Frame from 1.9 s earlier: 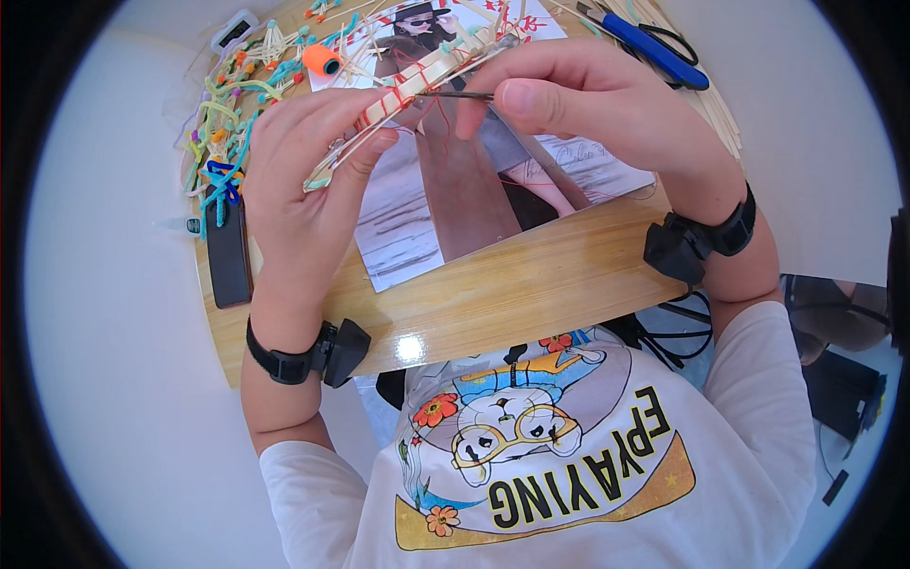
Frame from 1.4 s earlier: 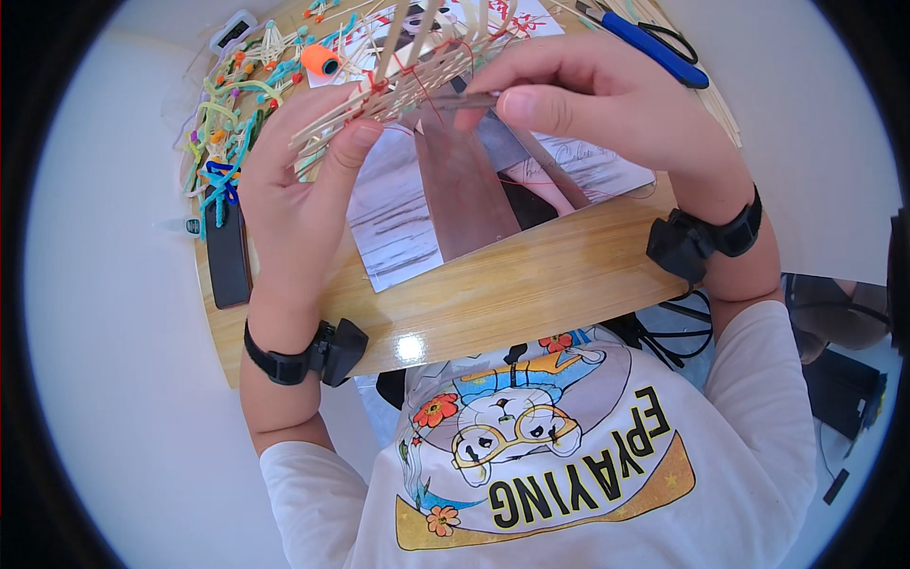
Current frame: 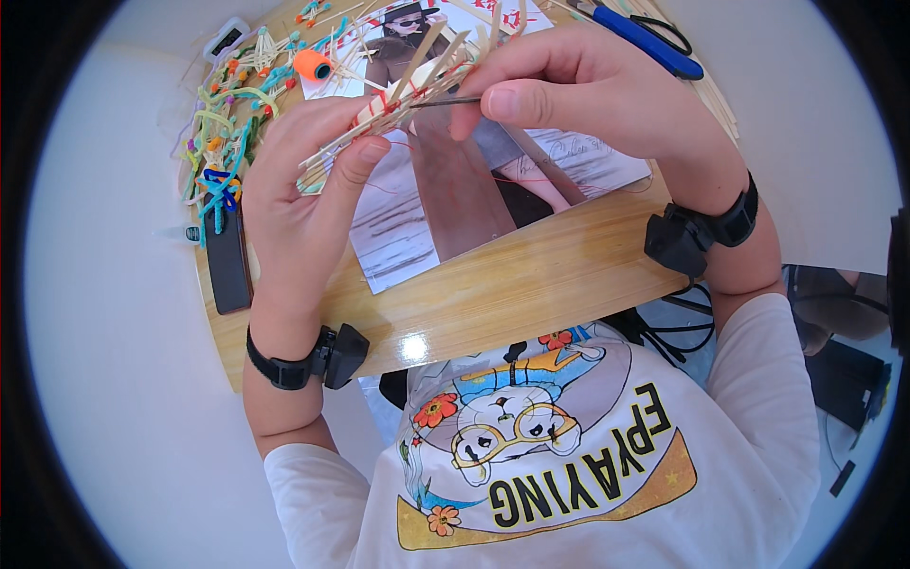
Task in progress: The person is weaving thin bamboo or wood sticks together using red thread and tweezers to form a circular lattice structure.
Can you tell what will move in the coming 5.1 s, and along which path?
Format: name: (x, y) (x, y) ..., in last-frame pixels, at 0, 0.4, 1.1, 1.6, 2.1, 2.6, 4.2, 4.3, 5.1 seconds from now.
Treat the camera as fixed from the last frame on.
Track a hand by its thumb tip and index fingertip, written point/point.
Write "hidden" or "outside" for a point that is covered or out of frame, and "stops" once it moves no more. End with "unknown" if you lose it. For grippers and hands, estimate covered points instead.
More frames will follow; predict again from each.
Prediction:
woven bamboo lattice: (409, 85) (389, 67) (379, 55) (412, 87) (416, 128) (425, 120) (449, 164) stops
pink-handled metal thread snips: (464, 100) (506, 52) (511, 34) (526, 53) (544, 75) stops
long red thread: (438, 154) (456, 154) (450, 141) (467, 155) (484, 170) (502, 186) (491, 202) (494, 200) (499, 169)
left hand: (384, 146)/(369, 110) (345, 127)/(333, 91) (316, 120)/(308, 84) (377, 139)/(367, 103) (437, 193)/(415, 147) (407, 174)/(402, 153) (474, 220)/(471, 214) (473, 217)/(469, 213) (463, 198)/(458, 194)
right hand: (485, 113)/(459, 124) (518, 78)/(480, 100) (533, 45)/(526, 29) (494, 86)/(468, 102) (462, 154)/(449, 156) (493, 159)/(490, 151) (464, 40)/(480, 27) (481, 34)/(495, 23) outside

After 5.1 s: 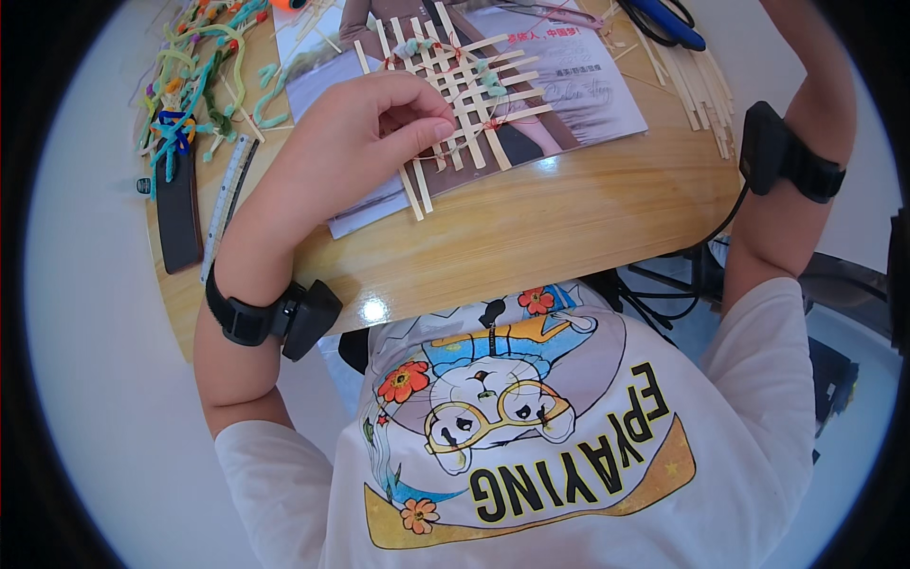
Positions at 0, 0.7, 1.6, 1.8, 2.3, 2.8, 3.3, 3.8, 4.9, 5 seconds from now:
long red thread: (491, 102) (453, 38) (425, 61) (508, 103) (495, 101) (482, 99) (468, 97) (461, 84) (444, 67) (444, 64)
left hand: (445, 134)/(438, 132) (421, 60)/(417, 19) (306, 20)/(309, 12) (316, 26)/(318, 15) (276, 17)/(275, 3) (345, 32)/(352, 20) (451, 112)/(443, 85) (441, 101)/(441, 89) (434, 76)/(430, 75) (427, 75)/(424, 72)
right hand: outside (494, 8)/(492, 19) (517, 95)/(503, 104) (520, 53)/(501, 61) (668, 4)/outside (494, 40)/(467, 40) (490, 31)/(461, 37) (484, 41)/(461, 47) (464, 51)/(442, 52) (471, 49)/(450, 54)

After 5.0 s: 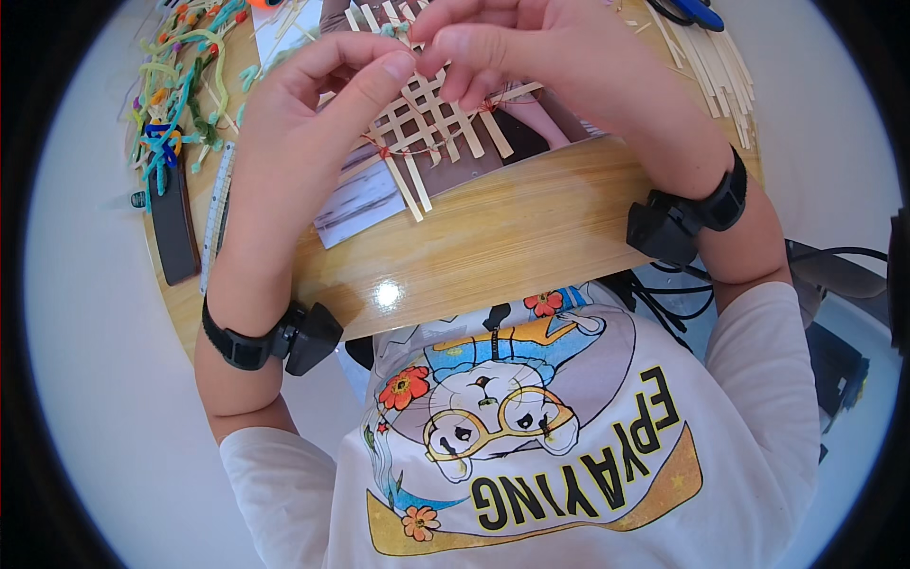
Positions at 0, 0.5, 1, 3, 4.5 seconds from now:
woven bamboo lattice: (424, 97) (424, 97) (424, 97) (389, 18) outside
long red thread: (422, 51) (420, 55) (429, 77) (431, 59) (452, 118)
left hand: (403, 64)/(403, 61) (400, 71)/(394, 61) (408, 127)/(392, 116) (402, 98)/(403, 81) (357, 85)/(361, 68)
right hand: (448, 33)/(428, 40) (431, 47)/(405, 58) (448, 30)/(438, 32) (466, 48)/(466, 31) (504, 33)/(499, 40)

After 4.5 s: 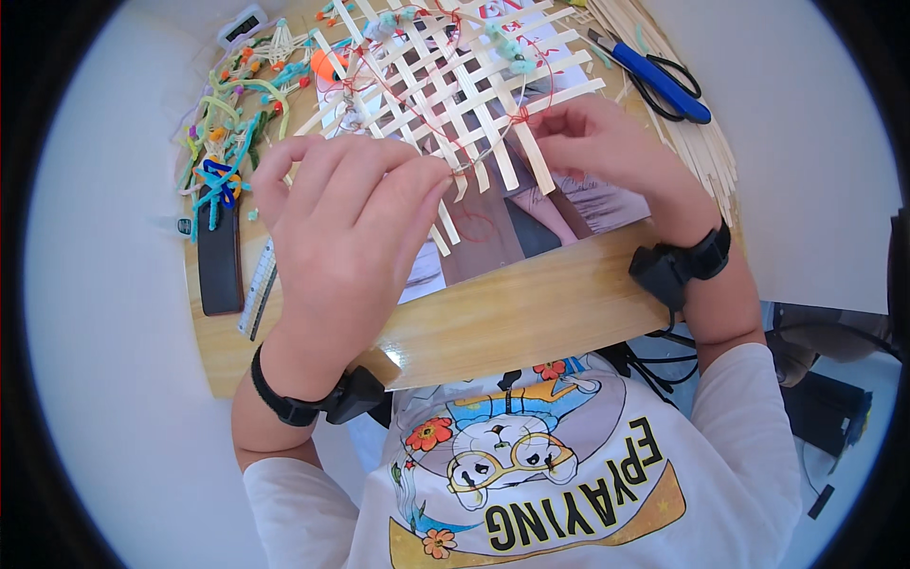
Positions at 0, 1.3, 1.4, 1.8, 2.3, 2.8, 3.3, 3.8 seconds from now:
woven bamboo lattice: (434, 83) (392, 67) (387, 68) (390, 51) (406, 50) (415, 55) (440, 76) (408, 56)
pink-handled metal thread snips: hidden (558, 95) (558, 95) (558, 95) (556, 93) (613, 119) (556, 166) (613, 154)
long red thread: (483, 213) (529, 174) (542, 205) (555, 255) stops
left hand: (424, 186)/(433, 176) (378, 123)/(366, 119) (374, 123)/(362, 118) (370, 125)/(359, 119) (383, 135)/(381, 128) (361, 132)/(373, 122) (383, 149)/(398, 144) (355, 132)/(373, 124)
right hand: (528, 145)/(524, 149) (670, 233)/(669, 235) (688, 278)/(685, 282) (599, 102)/(593, 81) (569, 106)/(564, 80) (623, 130)/(589, 114) (574, 153)/(540, 113) (587, 198)/(570, 161)

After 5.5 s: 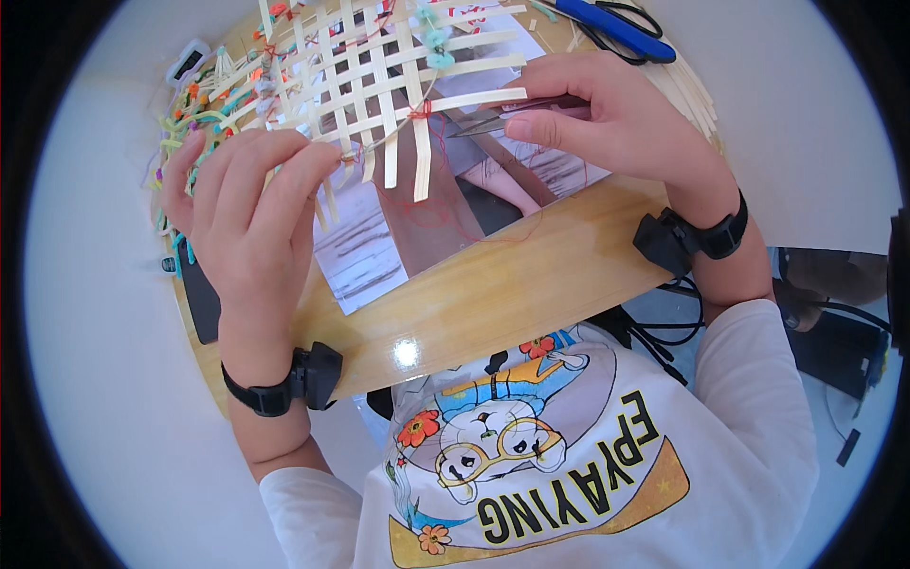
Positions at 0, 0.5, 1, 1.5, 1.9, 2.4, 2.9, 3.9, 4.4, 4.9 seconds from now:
woven bamboo lattice: (363, 74) (368, 76) (374, 79) (368, 74) (356, 70) (382, 85) (392, 64) (327, 63) (315, 60) (311, 70)
pink-handled metal thread snips: (512, 115) (514, 121) (506, 119) (499, 113) (531, 29) (547, 8) (570, 8) (463, 104) (501, 109) (495, 134)
right hand: (518, 136)/(507, 110) (517, 143)/(503, 116) (503, 139)/(487, 115) (508, 133)/(496, 107) (547, 46)/(526, 33) (516, 36)/(499, 47) (529, 35)/(507, 38) (461, 159)/(434, 55) (520, 151)/(488, 79) (515, 172)/(485, 115)

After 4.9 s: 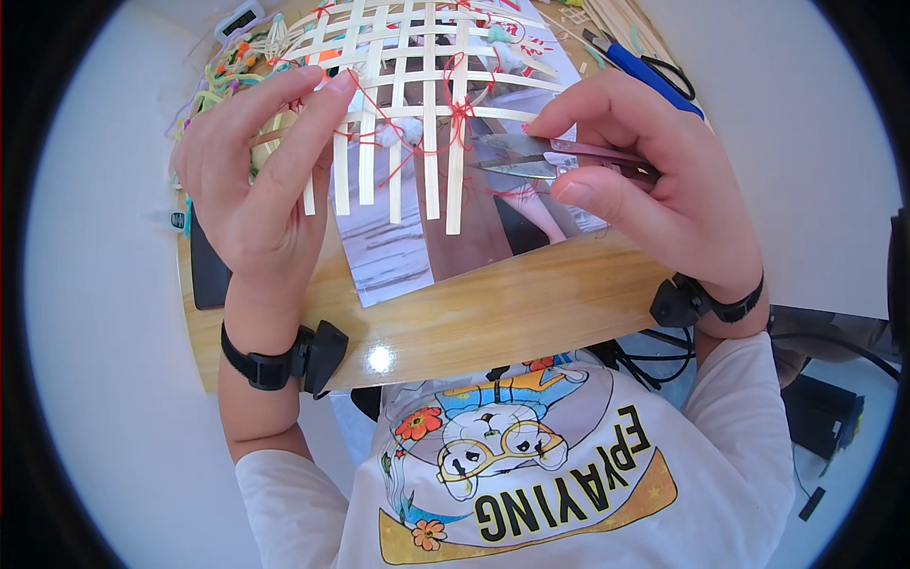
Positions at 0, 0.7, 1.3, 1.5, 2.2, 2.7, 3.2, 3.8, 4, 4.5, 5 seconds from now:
woven bamboo lattice: (408, 60) (408, 62) (412, 63) (415, 63) (421, 73) (419, 69) (422, 69) (405, 62) (404, 57) (424, 78) (426, 84)
pink-handled metal thread snips: (557, 156) (568, 214) (563, 168) (558, 175) (546, 167) (572, 172) (547, 165) (592, 122) (627, 85) (656, 105) (552, 153)
left hand: (318, 128)/(351, 82) (320, 129)/(357, 83) (318, 132)/(354, 91) (318, 132)/(355, 90) (349, 149)/(366, 100) (329, 141)/(359, 95) (337, 139)/(363, 95) (318, 134)/(361, 87) (316, 128)/(358, 79) (335, 155)/(365, 113) (347, 144)/(378, 106)
right hand: (566, 191)/(549, 140) (578, 268)/(556, 187) (583, 199)/(557, 148) (576, 203)/(553, 155) (551, 191)/(543, 153) (583, 213)/(561, 153) (546, 202)/(545, 141) (587, 161)/(588, 91) (566, 119)/(575, 87) (592, 144)/(588, 86) (551, 202)/(535, 121)

